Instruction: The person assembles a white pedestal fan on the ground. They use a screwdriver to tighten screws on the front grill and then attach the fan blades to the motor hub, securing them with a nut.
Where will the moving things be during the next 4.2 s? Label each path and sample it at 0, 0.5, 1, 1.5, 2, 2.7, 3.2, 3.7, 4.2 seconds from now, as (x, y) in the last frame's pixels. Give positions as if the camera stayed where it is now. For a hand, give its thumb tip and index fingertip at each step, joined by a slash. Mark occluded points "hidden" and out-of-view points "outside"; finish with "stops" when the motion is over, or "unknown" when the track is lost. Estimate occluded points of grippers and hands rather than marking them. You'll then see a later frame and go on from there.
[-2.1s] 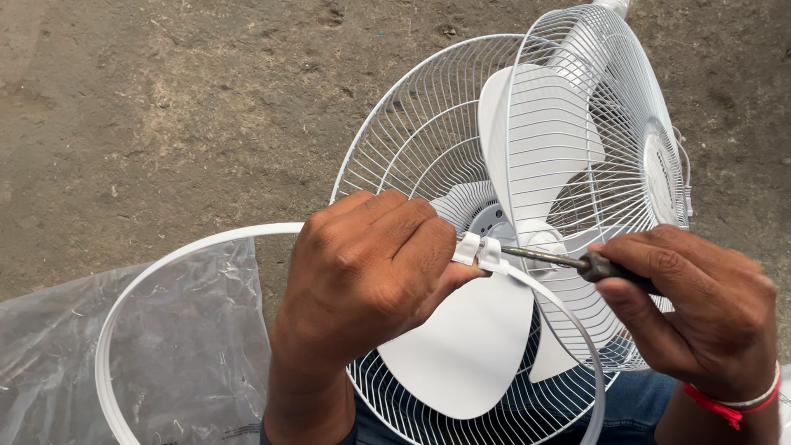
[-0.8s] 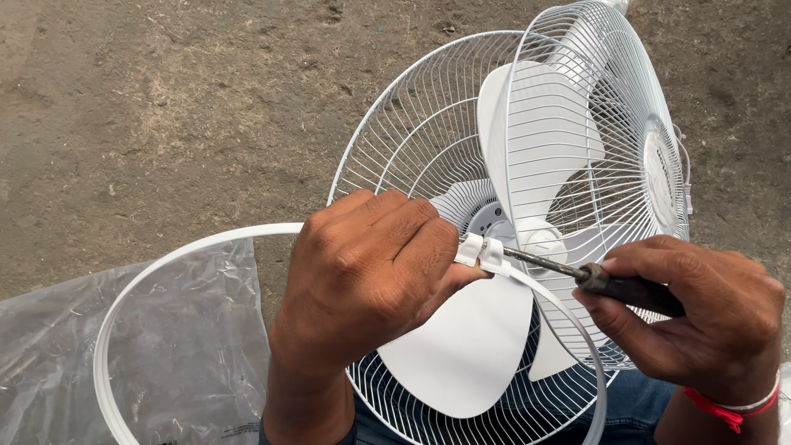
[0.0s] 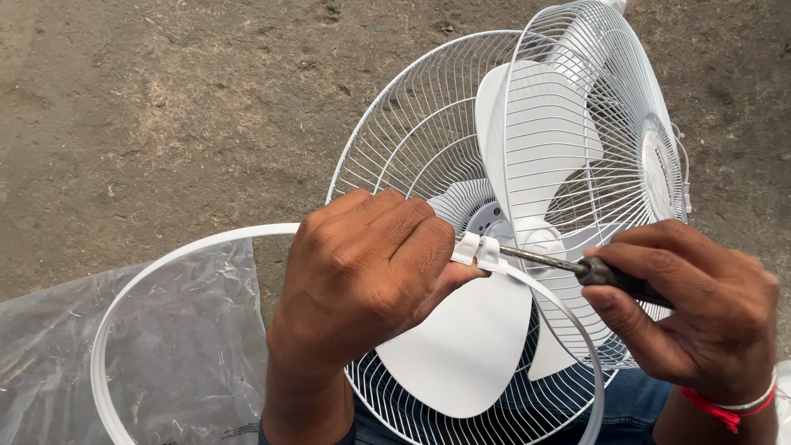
left hand: (496, 275)/(427, 262) (494, 272)/(427, 260) (487, 270)/(434, 251) (481, 269)/(433, 246) (483, 268)/(433, 248) (482, 268)/(433, 248) (487, 265)/(442, 242) (491, 266)/(440, 247) (489, 269)/(437, 252)
right hand: (583, 284)/(603, 254) (576, 287)/(604, 260) (578, 285)/(603, 265) (570, 274)/(601, 245) (570, 281)/(601, 255) (578, 281)/(594, 249) stops

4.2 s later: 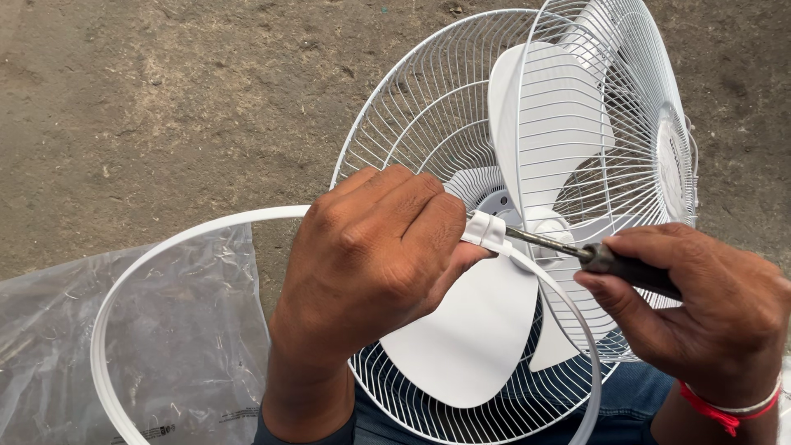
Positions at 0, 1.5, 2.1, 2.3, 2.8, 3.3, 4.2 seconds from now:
right hand: (582, 268)/(614, 241) (585, 282)/(617, 246) (579, 279)/(614, 251) (587, 273)/(602, 244) (590, 273)/(603, 250) stops

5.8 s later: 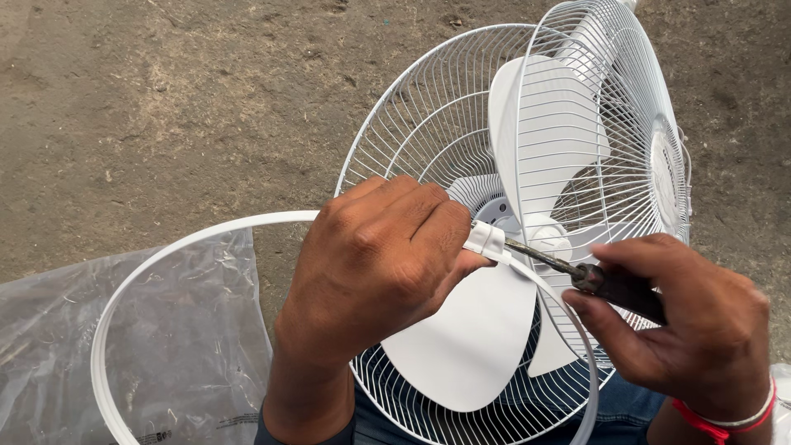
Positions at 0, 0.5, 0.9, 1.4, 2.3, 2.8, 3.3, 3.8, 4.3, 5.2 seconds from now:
black-handled screwdriver: (587, 277) (587, 272) (588, 274) (584, 276) (585, 276) (585, 276) (591, 277) (594, 285) (599, 283) (603, 284)
left hand: (493, 263)/(448, 245) (493, 262)/(447, 240) (494, 263)/(450, 238) (497, 259)/(447, 238) (495, 264)/(450, 234) (496, 262)/(446, 240) (505, 252)/(444, 245) (506, 250)/(444, 257) (508, 254)/(458, 254) (487, 246)/(448, 260)
right hand: (570, 290)/(601, 255) (580, 285)/(586, 251) (576, 290)/(609, 251) (570, 288)/(593, 259) (573, 291)/(597, 264) (575, 290)/(604, 252) (584, 291)/(606, 258) (589, 297)/(600, 265) (596, 282)/(604, 264) (590, 303)/(615, 272)

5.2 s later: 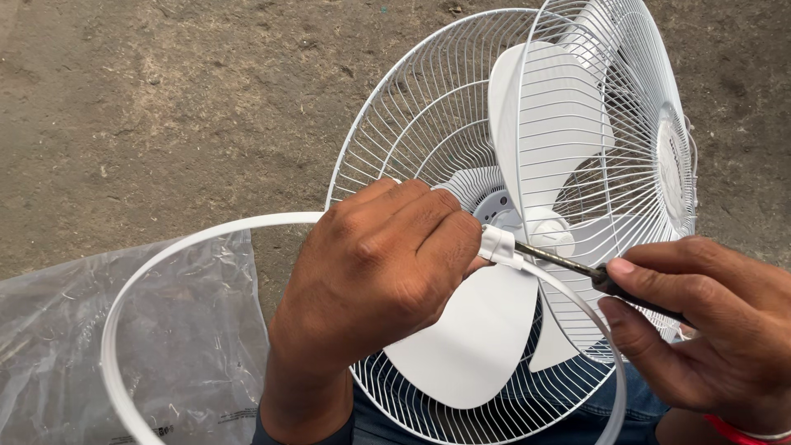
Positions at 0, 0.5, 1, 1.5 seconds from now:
black-handled screwdriver: (607, 279) (609, 297) (608, 296) (685, 357)
white plastic fan guard ring: (497, 245) (507, 258) (510, 258) (625, 380)
left hand: (488, 241)/(447, 256) (474, 231)/(445, 273) (507, 263)/(495, 226) (600, 359)/(623, 339)
right hand: (593, 298)/(619, 267) (624, 316)/(610, 280) (615, 325)/(606, 274) (680, 379)/(707, 347)

